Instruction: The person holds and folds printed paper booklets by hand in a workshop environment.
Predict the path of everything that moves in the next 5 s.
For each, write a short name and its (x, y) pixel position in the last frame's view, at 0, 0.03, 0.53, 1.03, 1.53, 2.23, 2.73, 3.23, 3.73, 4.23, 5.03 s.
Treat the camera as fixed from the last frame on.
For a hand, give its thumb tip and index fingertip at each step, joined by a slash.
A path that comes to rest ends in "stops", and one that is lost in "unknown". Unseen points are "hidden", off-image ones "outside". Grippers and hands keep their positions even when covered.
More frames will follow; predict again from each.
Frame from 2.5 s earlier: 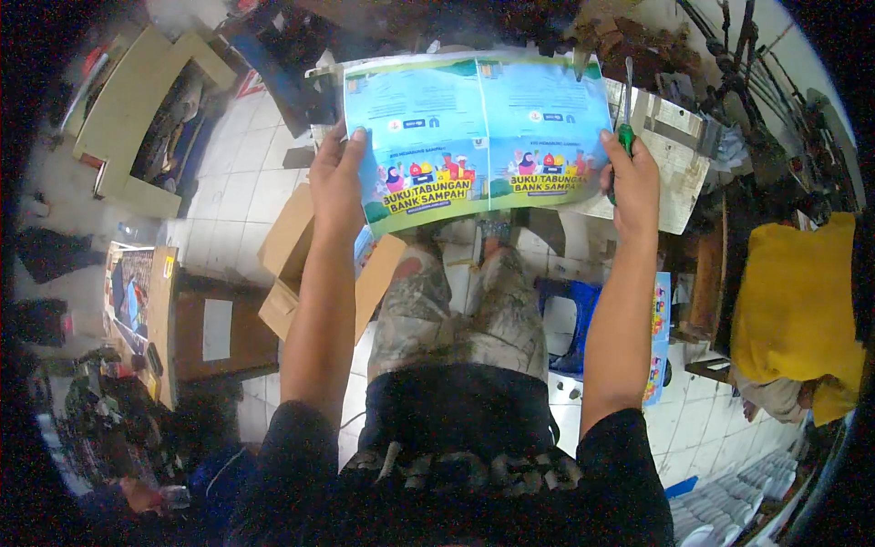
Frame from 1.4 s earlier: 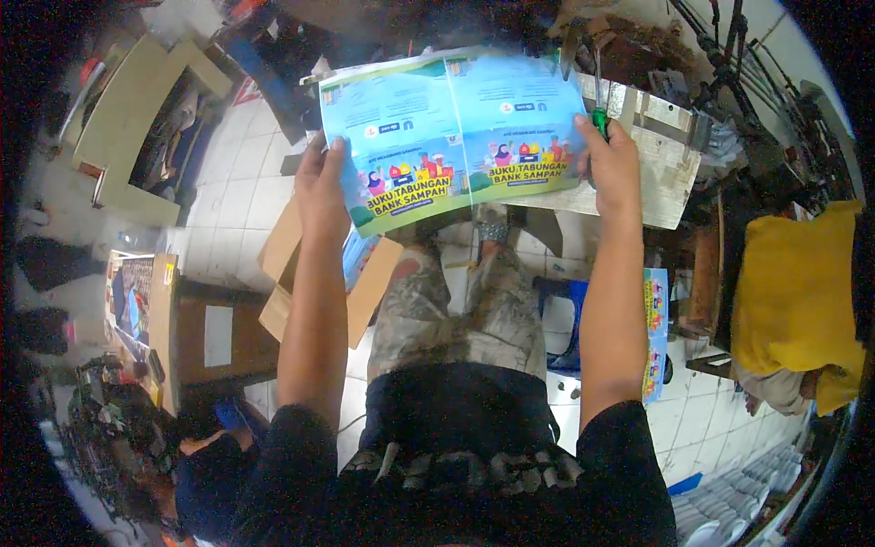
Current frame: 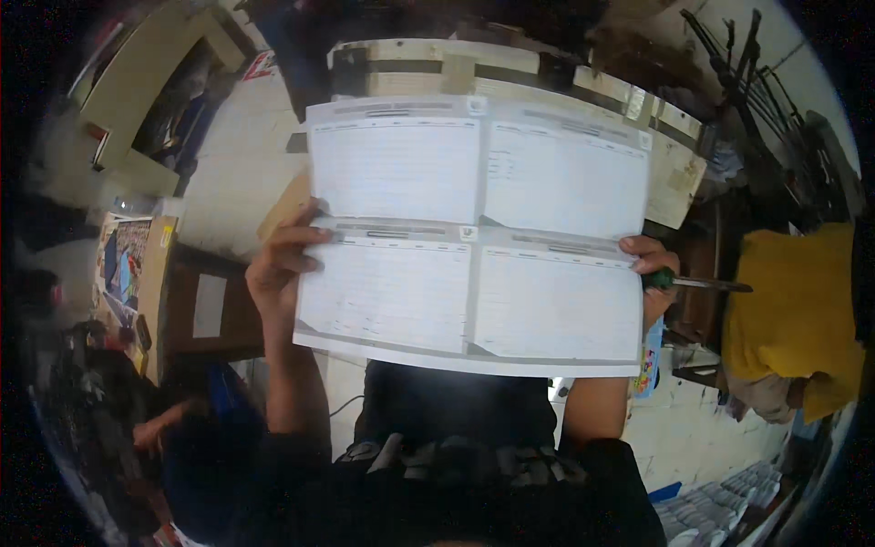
colorful printed paper booklet: (477, 234) (472, 234) (456, 236) (464, 226) (484, 201) (470, 118) (477, 119) (474, 118) (471, 116) (417, 206) (399, 271)
green-handled screwdriver: (677, 280) (673, 279) (671, 289) (659, 260) (643, 203) (617, 117) (625, 122) (621, 121) (619, 97) (572, 217) (521, 366)
left hand: (326, 261)/(308, 272) (323, 260)/(306, 271) (321, 260)/(303, 271) (315, 261)/(305, 262) (354, 201)/(360, 189) (352, 117)/(352, 115) (356, 106)/(363, 104) (352, 114)/(355, 109) (337, 109)/(346, 110) (297, 209)/(263, 190) (407, 343)/(405, 331)
right hand: (617, 277)/(638, 271) (617, 276)/(637, 271) (603, 278)/(632, 273) (602, 259)/(623, 256) (609, 201)/(613, 201) (590, 113)/(588, 108) (597, 118)/(596, 115) (592, 117)/(592, 112) (591, 101)/(592, 97) (533, 224)/(543, 204) (509, 304)/(507, 297)

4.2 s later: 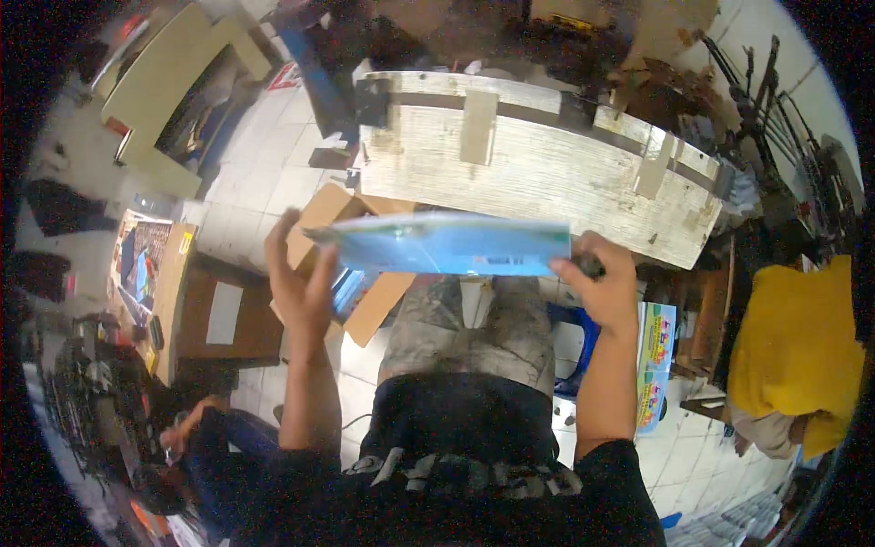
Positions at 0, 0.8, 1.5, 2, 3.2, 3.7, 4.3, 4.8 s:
colorful printed paper booklet: (440, 246) (419, 314) (416, 317) (436, 328) (455, 249) (525, 235) (547, 238) (544, 236)
green-handled screwdriver: (589, 264) (527, 410) (524, 406) (512, 391) (554, 298) (618, 279) (630, 289) (630, 287)
left hand: (322, 239)/(290, 216) (422, 381)/(421, 373) (427, 376)/(426, 364) (423, 365)/(431, 349) (371, 184)/(380, 179) (413, 146)/(412, 142) (387, 12)/(402, 12) (378, 17)/(398, 22)
right hand: (552, 269)/(562, 249) (521, 350)/(520, 346) (522, 357)/(514, 348) (502, 383)/(503, 344) (526, 305)/(528, 293) (583, 281)/(588, 269) (597, 289)/(599, 276) (599, 287)/(601, 274)

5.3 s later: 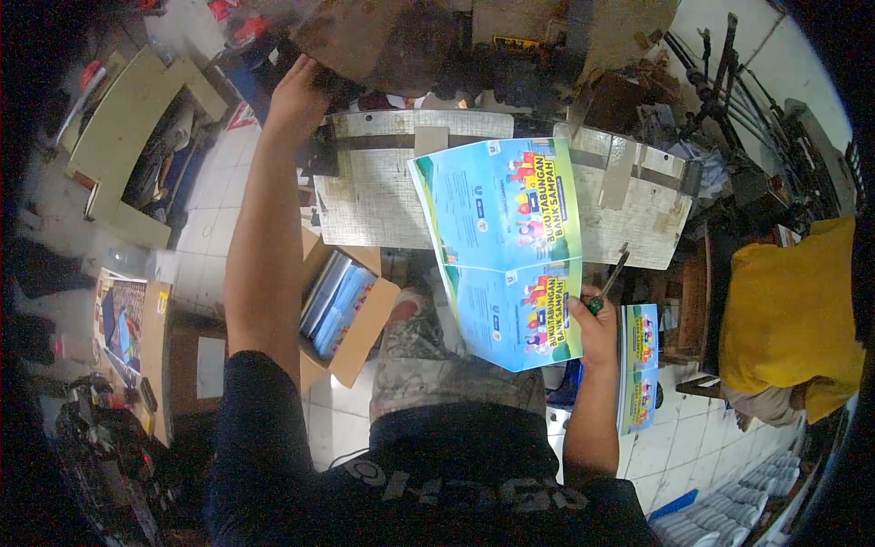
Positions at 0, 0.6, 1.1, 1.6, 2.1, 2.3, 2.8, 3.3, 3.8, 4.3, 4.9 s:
colorful printed paper booklet: (505, 260) (503, 237) (501, 222) (493, 218) (494, 219) (495, 224) (490, 227) (494, 233) (494, 232) (479, 252) (437, 355)
green-handled screwdriver: (602, 295) (611, 264) (613, 249) (609, 241) (610, 243) (612, 249) (604, 252) (610, 266) (610, 265) (606, 277) (554, 438)
left hand: (327, 65)/(330, 53) (306, 88)/(297, 74) (355, 165)/(351, 154) (352, 222)/(353, 212) (410, 231)/(413, 213) (412, 242)/(411, 221) (409, 240)/(408, 220) (411, 249)/(412, 229) (412, 246)/(412, 227) (393, 266)/(390, 241) (377, 348)/(361, 338)
right hand: (570, 301)/(571, 289) (577, 270)/(577, 255) (580, 255)/(574, 229) (574, 247)/(571, 219) (574, 250)/(573, 223) (576, 257)/(573, 227) (569, 257)/(566, 231) (572, 267)/(573, 239) (576, 263)/(575, 236) (568, 288)/(573, 259) (561, 397)/(545, 393)

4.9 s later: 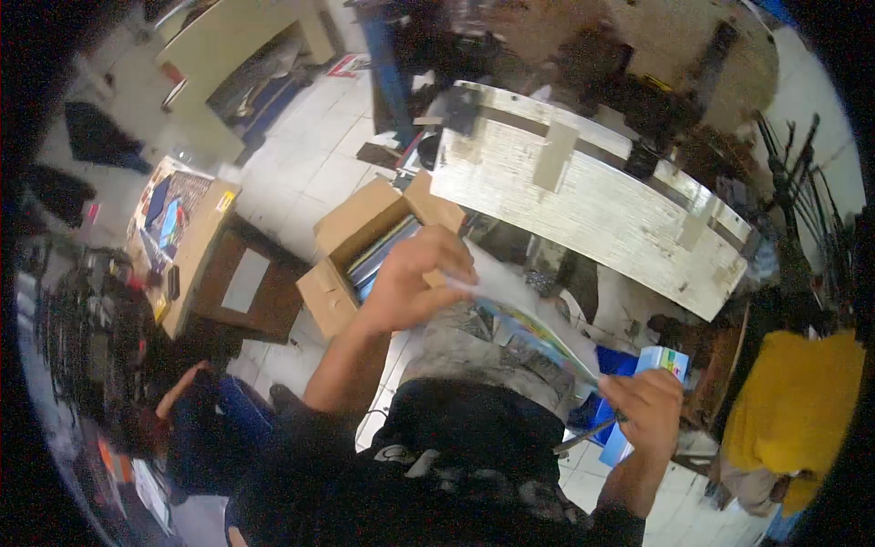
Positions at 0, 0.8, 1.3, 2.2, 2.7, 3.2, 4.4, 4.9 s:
colorful printed paper booklet: (526, 315) (527, 287) (514, 316) (601, 230) (585, 212) (588, 212) (583, 201) (548, 256)
green-handled screwdriver: (595, 429) (614, 445) (663, 373) (699, 294) (690, 271) (693, 282) (688, 273) (666, 323)
left hand: (478, 289)/(466, 275) (412, 366)/(386, 361) (446, 322)/(455, 309) (518, 171)/(520, 169) (494, 154)/(493, 150) (501, 151)/(502, 149) (494, 135)/(494, 132) (438, 209)/(442, 198)
right hand: (611, 394)/(603, 381) (639, 390)/(641, 388) (661, 352)/(667, 343) (685, 272)/(687, 266) (675, 248)/(676, 244) (678, 257)/(681, 252) (674, 248)/(677, 241) (637, 319)/(640, 305)

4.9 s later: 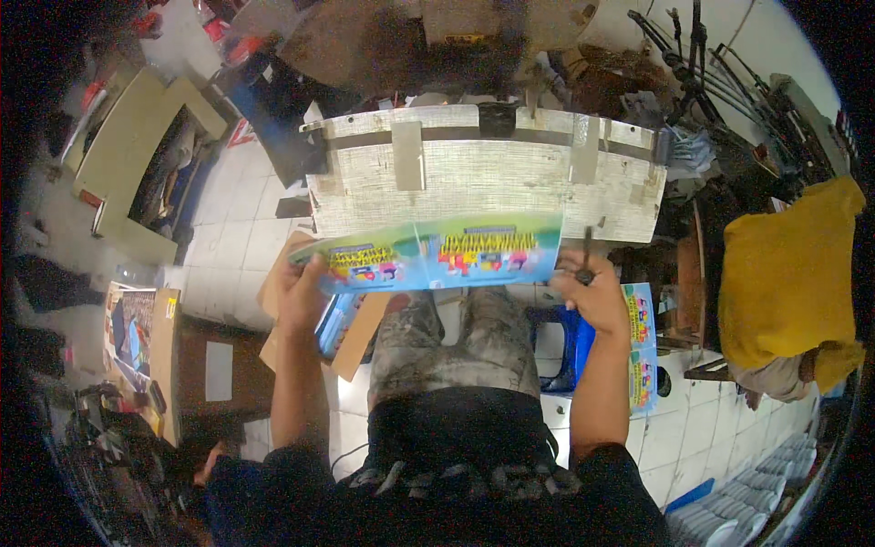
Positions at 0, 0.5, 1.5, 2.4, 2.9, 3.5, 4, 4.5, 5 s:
colorful printed paper booklet: (431, 256) (429, 318) (446, 320) (462, 141) (475, 142) (474, 143) (501, 206) (540, 317) (477, 320)
green-handled screwdriver: (585, 268) (526, 434) (565, 322) hidden hidden hidden (702, 25) (613, 319) (579, 341)
left hand: (319, 255)/(321, 243) (418, 365)/(408, 345) (488, 355)/(491, 339) (515, 305)/(530, 306) (514, 307)/(530, 310) (509, 309)/(524, 312) (511, 306)/(526, 305) (507, 315)/(517, 306) (469, 319)/(465, 298)
right hand: (550, 277)/(550, 261) (511, 355)/(508, 356) (542, 330)/(540, 311) unknown

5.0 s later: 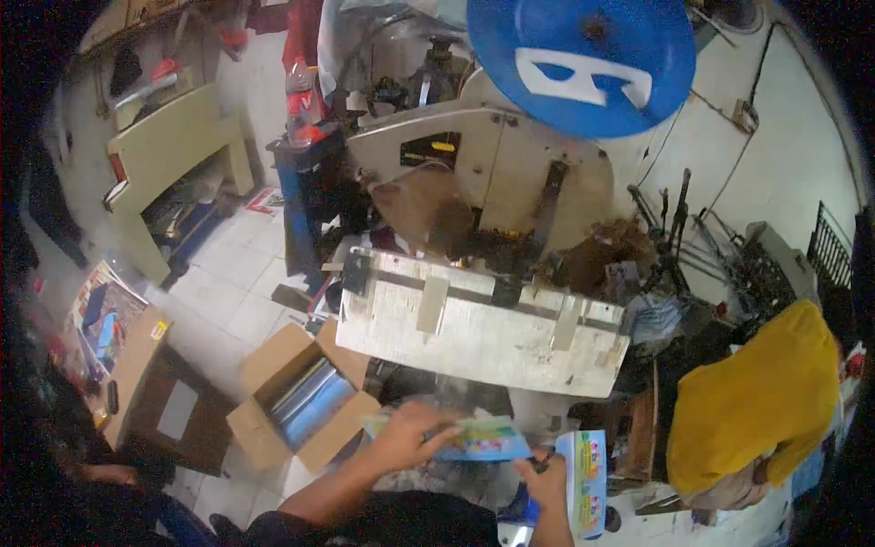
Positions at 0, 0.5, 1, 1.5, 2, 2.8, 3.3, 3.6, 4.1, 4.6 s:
colorful printed paper booklet: (458, 439) (485, 361) (492, 325) (500, 320) (499, 321) (489, 331) (450, 425) (431, 421) (435, 433) (432, 435)
green-handled screwdriver: (539, 465) (558, 416) (575, 366) (580, 357) (581, 360) (570, 378) (580, 456) (584, 467) (604, 495) (588, 494)
left hand: (456, 435)/(454, 420) (403, 368)/(398, 345) (419, 315)/(409, 290) (429, 305)/(419, 283) (426, 303)/(415, 280) (408, 325)/(395, 299) (403, 440)/(402, 432) (379, 478)/(387, 478) (370, 494)/(374, 498) (392, 484)/(402, 479)
right hand: (514, 458)/(521, 458) (559, 392)/(560, 393) (571, 338)/(567, 341) (577, 327)/(573, 331) (578, 332)/(574, 333) (568, 352)/(566, 352) (541, 458)/(547, 454) (540, 465)/(544, 466) (550, 501)/(564, 493) (536, 493)/(544, 489)

